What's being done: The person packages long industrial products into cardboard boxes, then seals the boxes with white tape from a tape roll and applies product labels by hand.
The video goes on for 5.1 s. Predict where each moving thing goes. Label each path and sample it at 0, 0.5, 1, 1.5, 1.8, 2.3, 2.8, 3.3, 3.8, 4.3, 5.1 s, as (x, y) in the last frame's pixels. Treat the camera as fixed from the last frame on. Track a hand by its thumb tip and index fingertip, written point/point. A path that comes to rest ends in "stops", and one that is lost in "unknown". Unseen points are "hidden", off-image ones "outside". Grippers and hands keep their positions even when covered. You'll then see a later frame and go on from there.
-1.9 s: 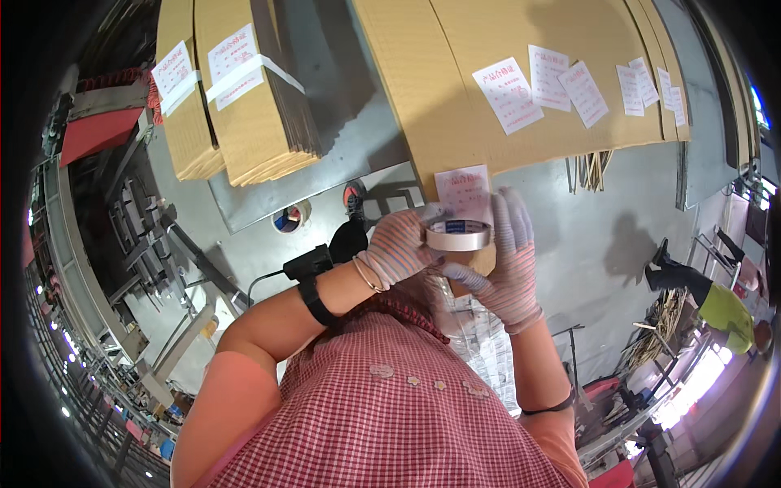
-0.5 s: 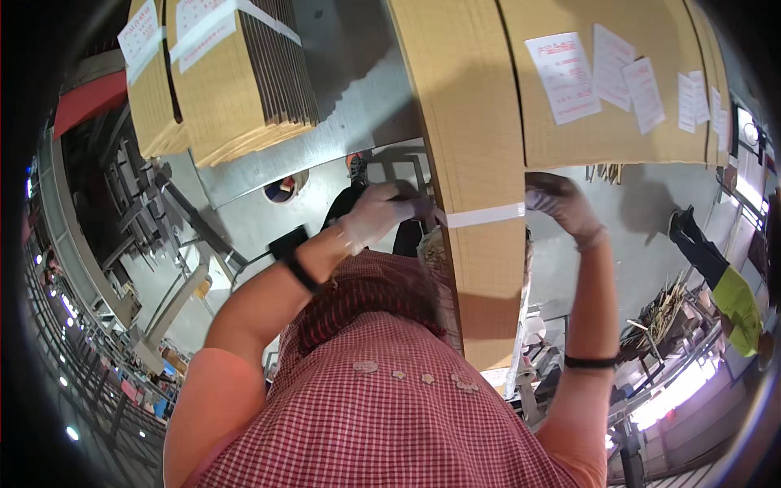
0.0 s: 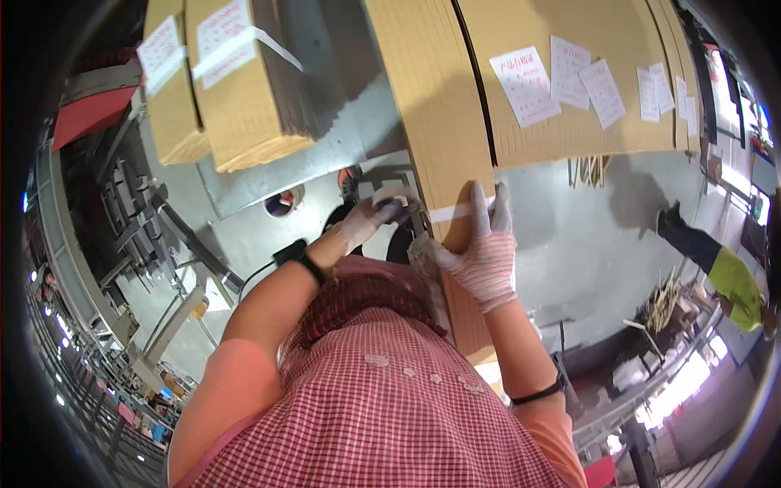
white tape roll: (395, 210) (447, 220) (505, 188) (461, 261) (520, 190) (402, 201) (436, 197) (528, 226) hidden hidden hidden
long bundle of flat cardboard boxes: (449, 159) (456, 158) (448, 170) (476, 240) (476, 240) (467, 252) (474, 308) (481, 306) (384, 351) (385, 333) (389, 366)
left hand: (398, 213)/(403, 203) (442, 231)/(440, 200) (426, 164)/(414, 151) (438, 289)/(429, 283) (424, 203)/(428, 199) (412, 208)/(414, 200) (443, 216)/(437, 189) (448, 186)/(441, 166) (348, 237)/(363, 239) (400, 339)/(411, 351) (362, 337)/(382, 319)
right hand: (437, 242)/(481, 181) (443, 249)/(440, 214) (497, 205)/(500, 177) (454, 305)/(440, 264) (509, 190)/(497, 177) (443, 236)/(478, 181) (439, 228)/(447, 185) (518, 230)/(519, 219) (428, 403)/(430, 386) (412, 340)/(404, 345) (412, 421)/(430, 407)

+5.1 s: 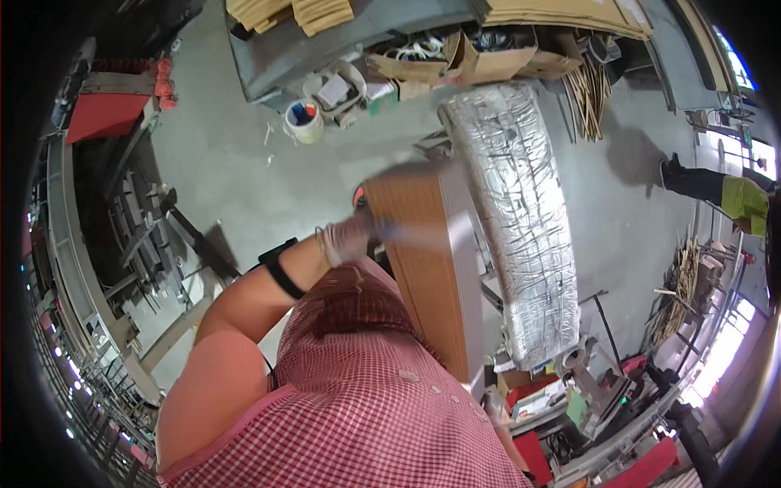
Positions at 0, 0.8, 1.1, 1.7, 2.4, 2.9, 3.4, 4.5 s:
long bundle of flat cardboard boxes: (433, 287) (494, 209) (478, 131) outside outside stops
long bundle of flat cardboard boxes: outside outside outside outside outside outside outside (480, 50)
left hand: (397, 224)/(419, 217) (411, 188)/(467, 132) (413, 47)/(449, 49) (412, 39)/(427, 48) (457, 3)/(434, 8) (463, 7)/(448, 17) (473, 37)/(470, 55) (492, 85)/(501, 93)
right hand: (461, 414)/(480, 396) (511, 395)/(524, 380) (496, 361)/(514, 341) (544, 109)/(545, 101) (535, 125)/(545, 113) (494, 43)/(501, 57) (516, 62)/(514, 68) (537, 68)/(516, 75)

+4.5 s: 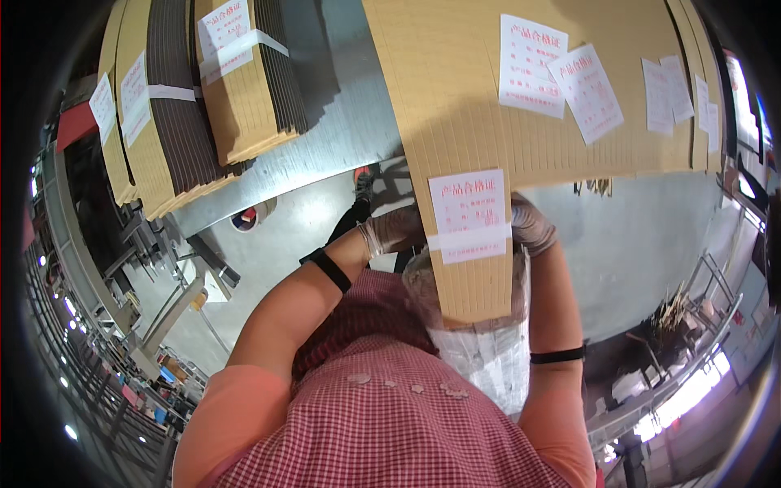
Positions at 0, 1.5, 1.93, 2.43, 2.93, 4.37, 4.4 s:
white tape roll: hidden (519, 316) (537, 241) (485, 242) (435, 243) (528, 204) (528, 204)
long bundle of flat cardboard boxes: (445, 134) (458, 181) (455, 198) (455, 198) (441, 173) (478, 264) (478, 264)
left hand: (441, 205)/(459, 197) (443, 292)/(434, 255) (390, 278)/(389, 277) (429, 237)/(439, 218) (438, 257)/(435, 222) (406, 214)/(413, 208) (424, 211)/(432, 200)
right hand: (500, 213)/(476, 196) (501, 318)/(507, 287) (520, 260)/(509, 221) (488, 235)/(526, 193) (429, 295)/(472, 224) (518, 197)/(510, 181) (509, 199)/(499, 181)

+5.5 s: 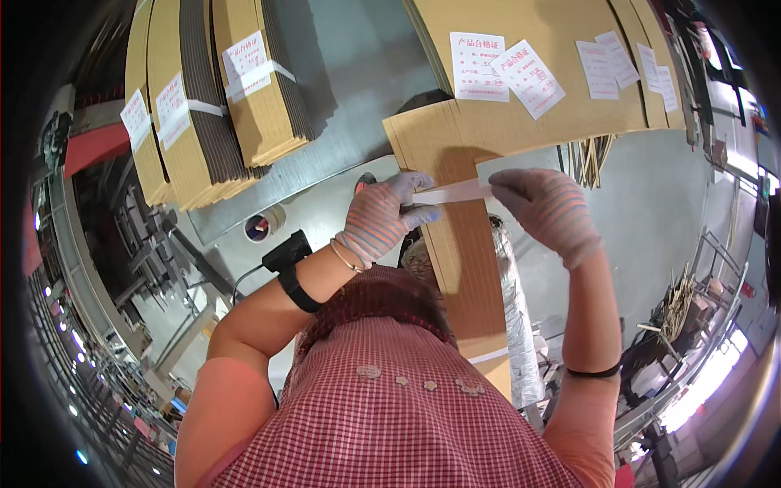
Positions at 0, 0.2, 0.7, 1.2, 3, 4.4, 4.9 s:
white tape roll: (506, 190) (505, 195) hidden hidden (377, 123) (591, 77) (569, 67)
long bundle of flat cardboard boxes: (464, 256) (472, 255) (404, 313) (431, 333) (278, 16) (241, 9) (246, 19)
left hand: (431, 218)/(423, 183) (440, 191)/(424, 168) (358, 240)/(378, 235) (418, 328)/(427, 337) outside (288, 51)/(248, 36) (263, 0)/outside
right hand: (485, 194)/(483, 187) (498, 195)/(497, 190) (440, 397)/(447, 378) (425, 337)/(419, 342) (351, 140)/(371, 108) (555, 85)/(560, 50) (305, 175)/(321, 116)

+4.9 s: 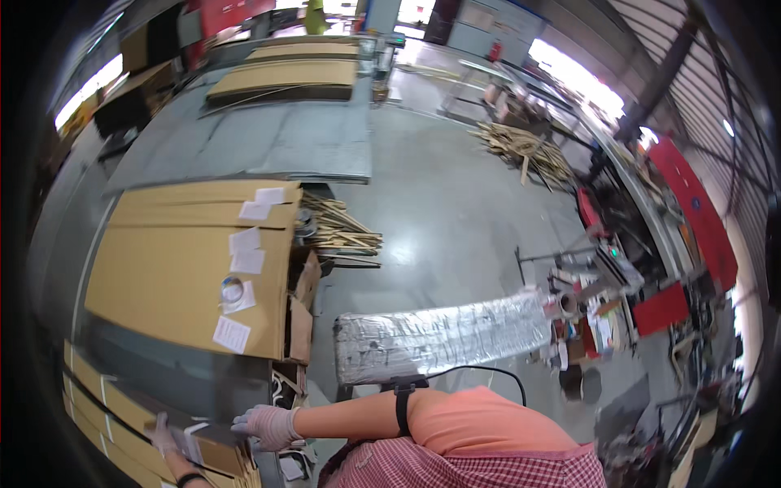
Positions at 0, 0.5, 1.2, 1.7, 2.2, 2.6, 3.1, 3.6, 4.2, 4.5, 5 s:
long bundle of flat cardboard boxes: (165, 433) (202, 446) (424, 481) (426, 433) (428, 420) (446, 419) (445, 433) (431, 423) (438, 434) (430, 436) (430, 437)
left hand: (158, 419)/(151, 422) (215, 475)/(205, 457) outside/(391, 480) (417, 438)/(432, 419) (429, 414)/(443, 398) (435, 419)/(450, 407) (396, 477)/(394, 458) (447, 482)/(425, 461) (369, 433)/(381, 426) (414, 439)/(425, 436) (439, 436)/(423, 416)
right hand: (260, 452)/(232, 428) outside/(264, 460) (494, 403)/(470, 406) (409, 433)/(420, 426) (421, 423)/(440, 420) (438, 421)/(448, 419) (565, 384)/(546, 378) (505, 385)/(499, 379) (552, 420)/(546, 414) (427, 429)/(434, 433) (433, 412)/(421, 404)

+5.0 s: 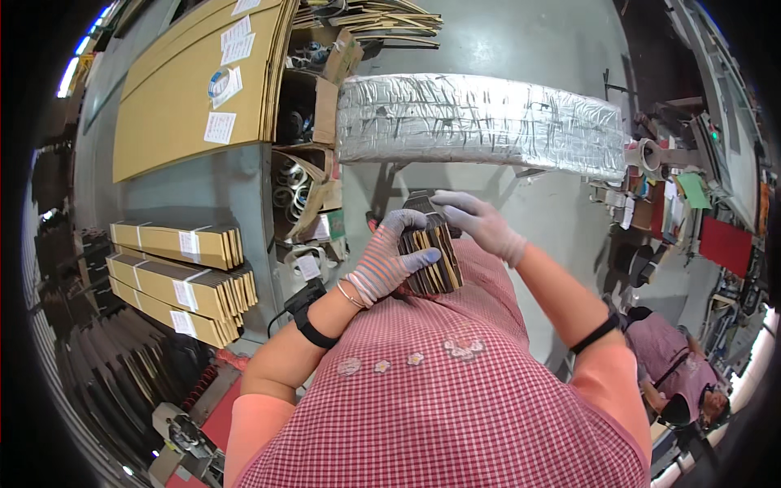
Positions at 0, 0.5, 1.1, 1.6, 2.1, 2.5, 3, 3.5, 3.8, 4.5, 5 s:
long bundle of flat cardboard boxes: (430, 250) (419, 261) (405, 273) (412, 284) (412, 287) (417, 270) (452, 240) (468, 250) (467, 235) (448, 241) (404, 223)
left hand: (436, 253)/(426, 218) (419, 273)/(417, 245) (416, 282)/(412, 253) (423, 295)/(417, 264) (423, 288)/(414, 260) (428, 263)/(422, 237) (434, 232)/(451, 225) (439, 234)/(458, 233) (452, 228)/(474, 230) (431, 241)/(450, 238) (356, 303)/(348, 265)
right hand: (442, 215)/(435, 202) (441, 273)/(432, 235) (430, 287)/(413, 247) (438, 291)/(421, 262) (456, 305)/(444, 291) (422, 258)/(406, 277) (426, 216)/(443, 221) (455, 219)/(454, 229) (462, 222)/(460, 238) (541, 283)/(528, 248) (489, 226)/(484, 219)

